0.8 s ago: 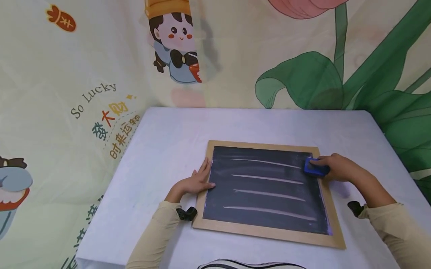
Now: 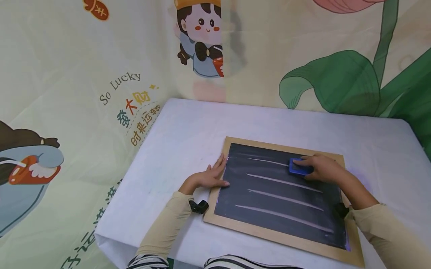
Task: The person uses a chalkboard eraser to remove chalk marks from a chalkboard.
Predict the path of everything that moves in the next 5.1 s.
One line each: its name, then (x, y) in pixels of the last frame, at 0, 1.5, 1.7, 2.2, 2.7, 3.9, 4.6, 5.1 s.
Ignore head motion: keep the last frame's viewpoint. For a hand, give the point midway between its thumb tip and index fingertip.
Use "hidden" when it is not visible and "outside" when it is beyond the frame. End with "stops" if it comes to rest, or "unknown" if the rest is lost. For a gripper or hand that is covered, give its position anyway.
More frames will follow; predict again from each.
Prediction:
blue chalkboard eraser: (304, 167) (239, 158) (238, 158) (282, 160) (318, 166) (318, 186) (303, 182) (270, 175)
right hand: (299, 171) (231, 159) (233, 159) (275, 162) (312, 167) (312, 189) (295, 186) (262, 179)

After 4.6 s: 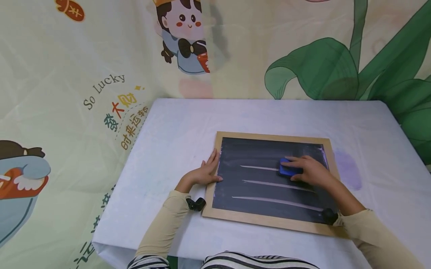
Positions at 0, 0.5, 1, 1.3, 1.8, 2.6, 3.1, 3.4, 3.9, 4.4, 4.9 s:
blue chalkboard eraser: (293, 167) (261, 164) (237, 163) (230, 163) (229, 162) (267, 161) (303, 165) (311, 167) (311, 173) (315, 187) (313, 192)
right hand: (286, 172) (255, 169) (230, 167) (223, 167) (223, 166) (260, 165) (296, 169) (305, 169) (307, 176) (310, 191) (305, 198)

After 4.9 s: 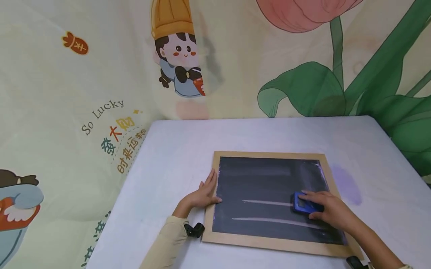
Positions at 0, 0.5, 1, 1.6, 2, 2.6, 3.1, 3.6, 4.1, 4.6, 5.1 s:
blue chalkboard eraser: (309, 204) (303, 211) (288, 208) (265, 201) (242, 199) (227, 198) (225, 200) (226, 198) (227, 198) (250, 201) (287, 203)
right hand: (303, 211) (295, 215) (281, 211) (259, 205) (236, 202) (222, 203) (219, 203) (219, 202) (222, 202) (244, 204) (281, 207)

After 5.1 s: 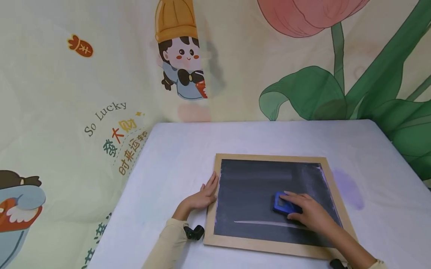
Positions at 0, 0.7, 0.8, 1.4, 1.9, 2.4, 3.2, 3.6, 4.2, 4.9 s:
blue chalkboard eraser: (290, 204) (315, 210) (316, 210) (318, 215) (320, 226) (313, 226) (241, 222) (228, 222) (231, 219) (262, 218)
right hand: (284, 207) (310, 213) (311, 212) (311, 218) (313, 230) (304, 229) (234, 225) (221, 226) (217, 224) (249, 222)

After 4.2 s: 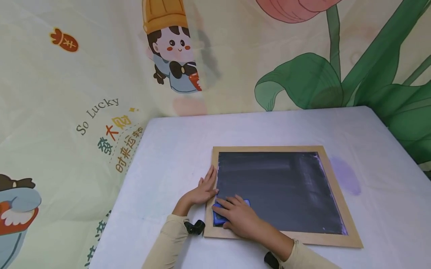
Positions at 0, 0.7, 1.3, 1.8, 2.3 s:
blue chalkboard eraser: (228, 213) (259, 211) (315, 212) (323, 205) hidden
right hand: (215, 218) (246, 215) (300, 213) (315, 201) unknown

